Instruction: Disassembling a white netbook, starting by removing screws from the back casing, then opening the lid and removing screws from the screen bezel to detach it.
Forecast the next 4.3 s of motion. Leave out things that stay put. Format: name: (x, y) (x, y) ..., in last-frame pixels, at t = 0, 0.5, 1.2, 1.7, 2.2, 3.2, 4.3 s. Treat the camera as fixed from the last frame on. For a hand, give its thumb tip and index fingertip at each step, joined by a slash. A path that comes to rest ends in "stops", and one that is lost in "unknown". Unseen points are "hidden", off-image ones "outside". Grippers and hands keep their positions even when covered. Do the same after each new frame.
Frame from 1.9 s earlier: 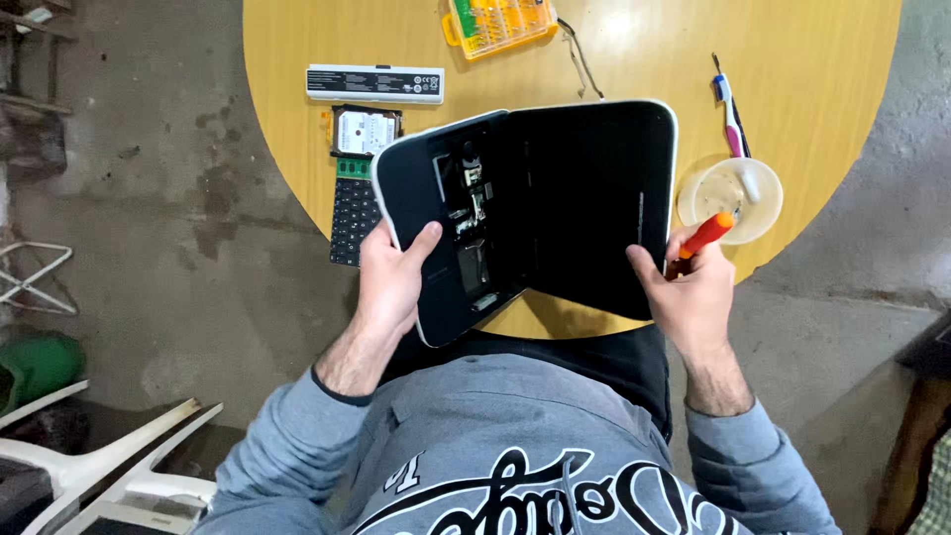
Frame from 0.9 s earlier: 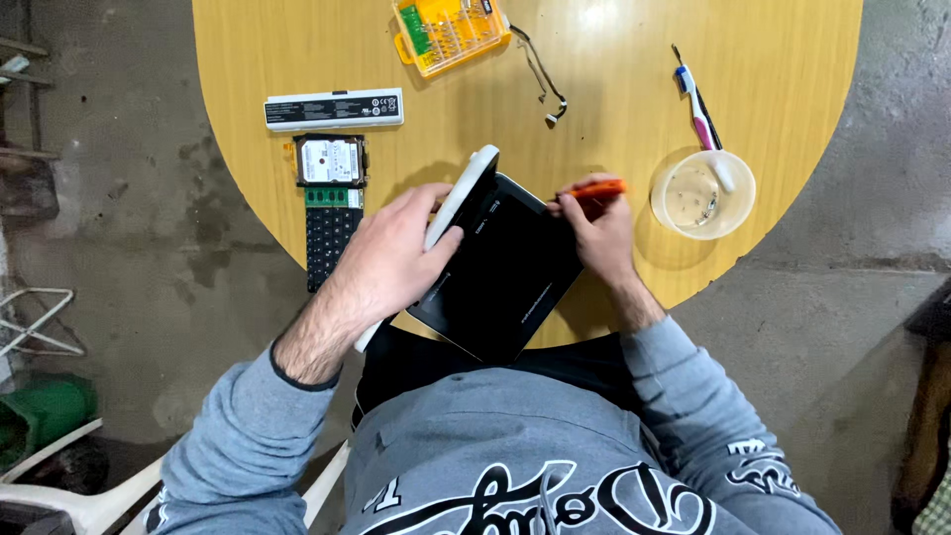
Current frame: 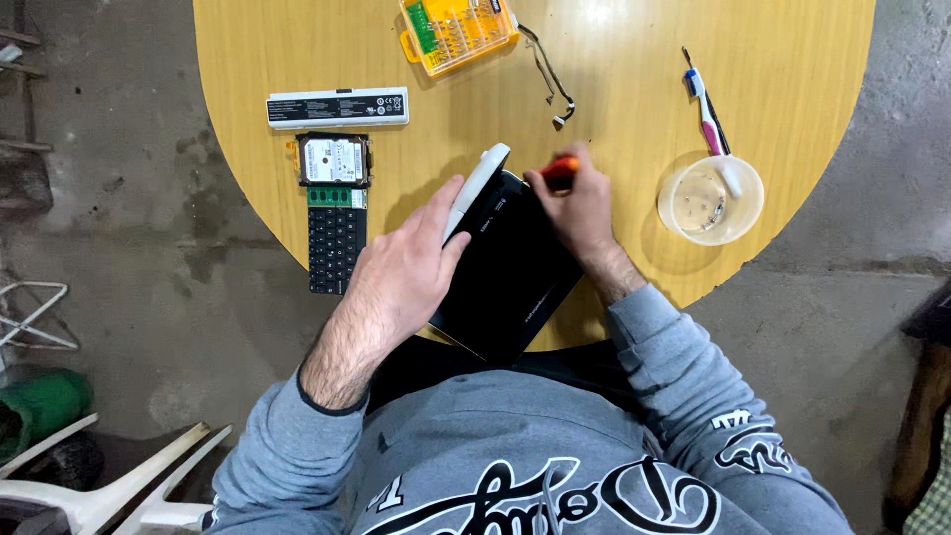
orange-red handled screwdriver: (559, 172) (541, 177) (564, 133) (590, 187) (585, 193) (583, 200) (610, 204)
right hand: (520, 176)/(551, 162) (515, 179)/(524, 178) (538, 139)/(561, 128) (561, 188)/(581, 180) (549, 194)/(577, 188) (549, 198)/(573, 195) (579, 209)/(600, 198)

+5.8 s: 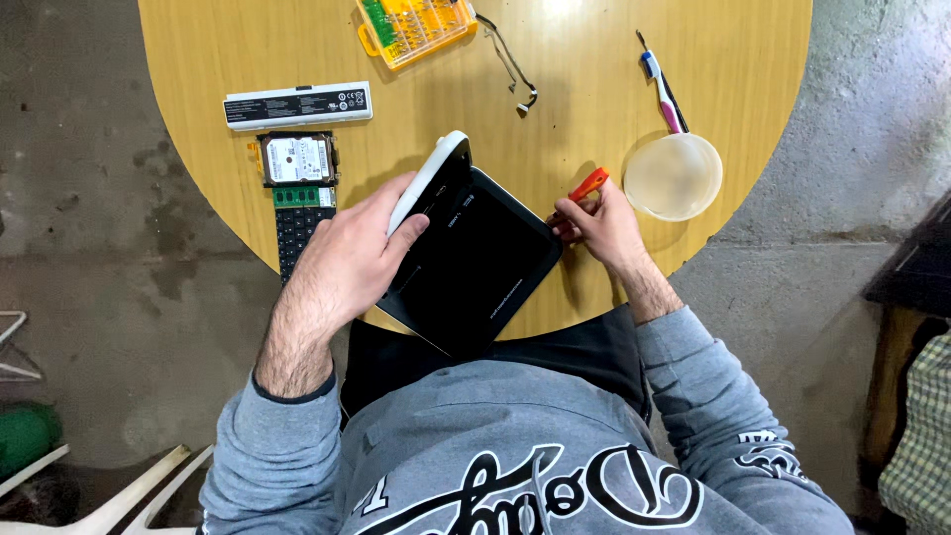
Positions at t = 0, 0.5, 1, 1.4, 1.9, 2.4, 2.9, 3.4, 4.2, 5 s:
white netbook with black interior: (446, 248) (445, 250) (444, 252) (446, 251) (436, 243) (438, 243) (442, 254) (452, 265) stops
orange-red handled screwdriver: (584, 189) (570, 226) (570, 222) (572, 180) (613, 223) (543, 180) (504, 168) (568, 181) (607, 193) (556, 215)
left hand: (423, 216)/(423, 174) (426, 216)/(424, 177) (425, 217)/(421, 177) (426, 217)/(427, 174) (399, 206)/(392, 167) (380, 222)/(352, 184) (399, 219)/(380, 178) (419, 242)/(401, 197) (419, 256)/(369, 188) (330, 236)/(361, 245)
right hand: (555, 202)/(572, 192) (547, 230)/(562, 225) (546, 224)/(556, 222) (549, 199)/(561, 193) (590, 228)/(589, 220) (536, 190)/(535, 159) (504, 178)/(510, 170) (549, 195)/(574, 210) (585, 181)/(570, 172) (536, 244)/(564, 218)

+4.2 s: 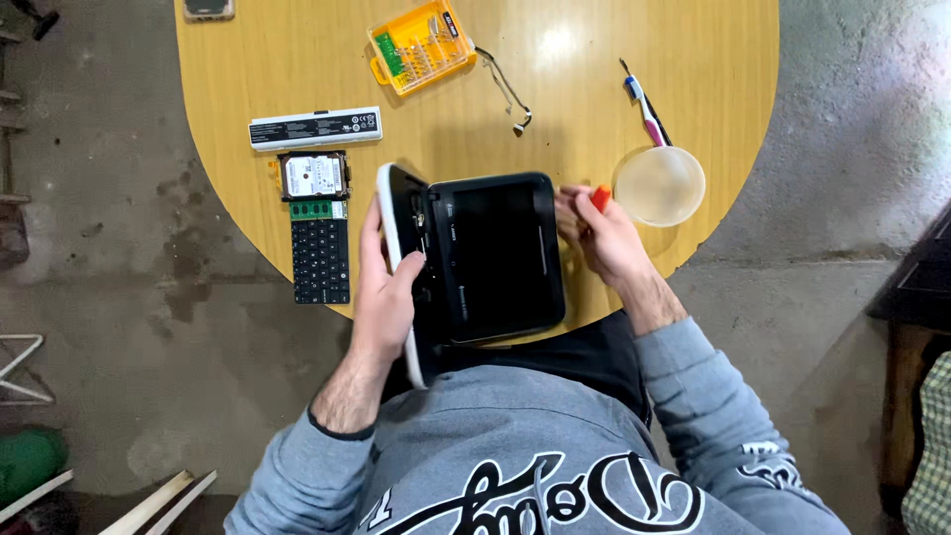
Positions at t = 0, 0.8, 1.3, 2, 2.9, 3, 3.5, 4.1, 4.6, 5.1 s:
white netbook with black interior: (453, 265) (455, 274) (482, 311) (497, 330) (497, 329) (497, 329) (498, 330) stops
orange-red handled screwdriver: (597, 202) (551, 226) (523, 205) (506, 184) (493, 190) (490, 191) (470, 193) (538, 159) (583, 194) (584, 194)
left hand: (422, 252)/(377, 193) (341, 234)/(369, 245) (381, 248)/(394, 247) (459, 245)/(456, 228) (428, 245)/(422, 239) (427, 243)/(422, 238) (450, 240)/(442, 231) (484, 242)/(480, 229) (508, 217)/(509, 226) (526, 224)/(518, 231)
right hand: (577, 191)/(562, 185) (533, 254)/(559, 229) (517, 229)/(530, 204) (487, 188)/(493, 186) (473, 203)/(487, 192) (464, 211)/(478, 198) (452, 216)/(468, 196) (512, 162)/(522, 163) (564, 199)/(569, 193) (564, 196)/(570, 187)

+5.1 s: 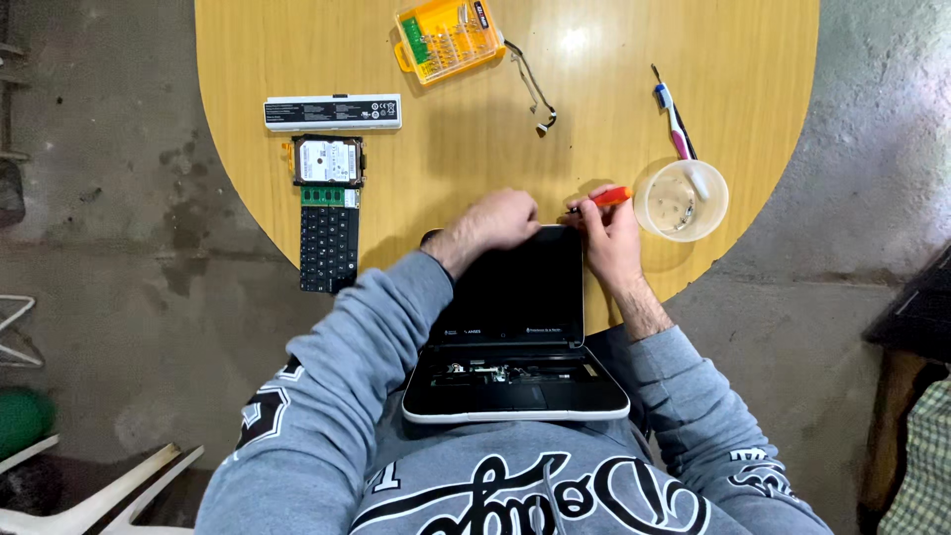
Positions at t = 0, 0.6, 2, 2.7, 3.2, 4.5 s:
white netbook with black interior: (510, 333) (496, 318) (488, 316) stops
orange-red handled screwdriver: (603, 201) (581, 200) (569, 203) (574, 197) (551, 211) (576, 206)
left hand: (540, 225)/(531, 231) (515, 202)/(487, 212) (511, 191)/(489, 197) (515, 191)/(492, 199) stops
right hand: (583, 200)/(589, 192) (567, 196)/(572, 190) (543, 210)/(558, 203) (549, 209)/(559, 206) (528, 221)/(541, 214) (549, 209)/(564, 201)

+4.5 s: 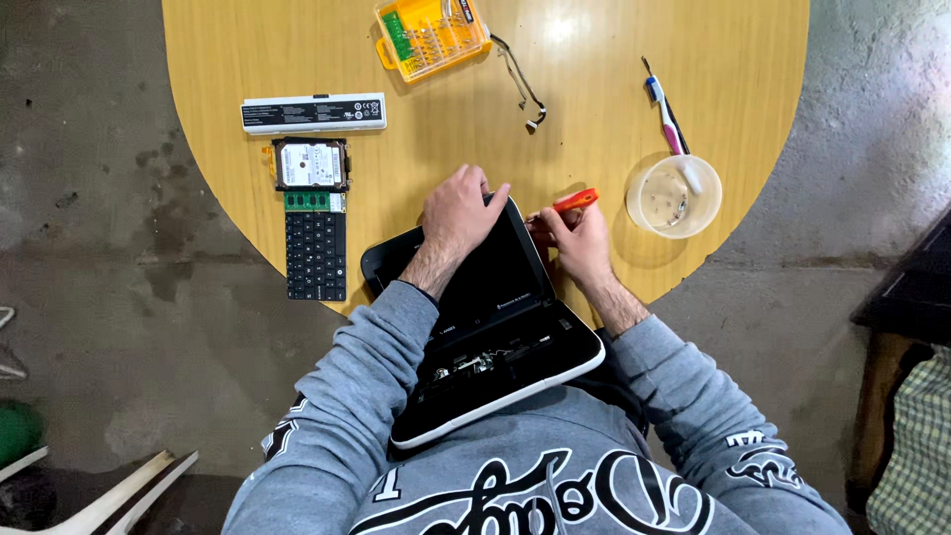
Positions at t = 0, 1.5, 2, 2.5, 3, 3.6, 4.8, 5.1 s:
orange-red handled screwdriver: (568, 204) (575, 221) (583, 239) (585, 254) (579, 253) (596, 262) (608, 262) (595, 256)
left hand: (509, 193)/(481, 198) (516, 200)/(497, 192) (526, 204)/(510, 188) (526, 204)/(508, 197) (525, 205)/(507, 198) (542, 240)/(536, 223) (549, 258)/(534, 236) (538, 225)/(537, 196)
right hand: (541, 208)/(555, 199) (545, 229)/(558, 218) (551, 245)/(562, 235) (554, 261)/(569, 255) (553, 264)/(565, 255) (563, 264)/(564, 267) (581, 259)/(573, 271) (575, 259)/(552, 264)

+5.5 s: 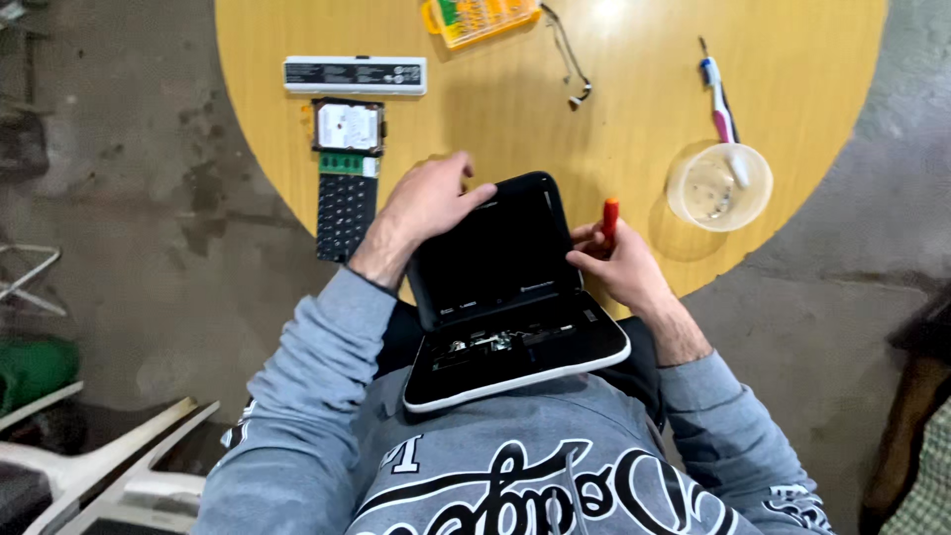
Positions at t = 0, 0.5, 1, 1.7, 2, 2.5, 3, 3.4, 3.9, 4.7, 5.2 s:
white netbook with black interior: (505, 297) (505, 299) (515, 301) (509, 269) (509, 283) (506, 263) (511, 240) (510, 237) (515, 228) (519, 231) (522, 238)
orange-red handled screwdriver: (609, 226) (608, 238) (612, 266) (619, 261) (612, 287) (612, 291) (604, 281) (619, 222) (643, 133) (689, 114) (659, 182)
left hand: (492, 190)/(470, 180) (411, 270)/(410, 269) (430, 305)/(424, 302) (430, 267)/(422, 261) (417, 258)/(419, 262) (420, 217)/(420, 227) (424, 190)/(424, 200) (429, 209)/(421, 203) (443, 199)/(430, 192) (444, 193)/(420, 215) (457, 229)/(425, 224)
right hand: (567, 259)/(589, 244) (570, 274)/(602, 259) (583, 301)/(603, 287) (580, 323)/(605, 288) (581, 363)/(608, 309) (564, 361)/(603, 308) (557, 344)/(598, 286) (569, 243)/(611, 188) (589, 165)/(631, 93) (614, 150)/(664, 150) (612, 214)/(650, 206)

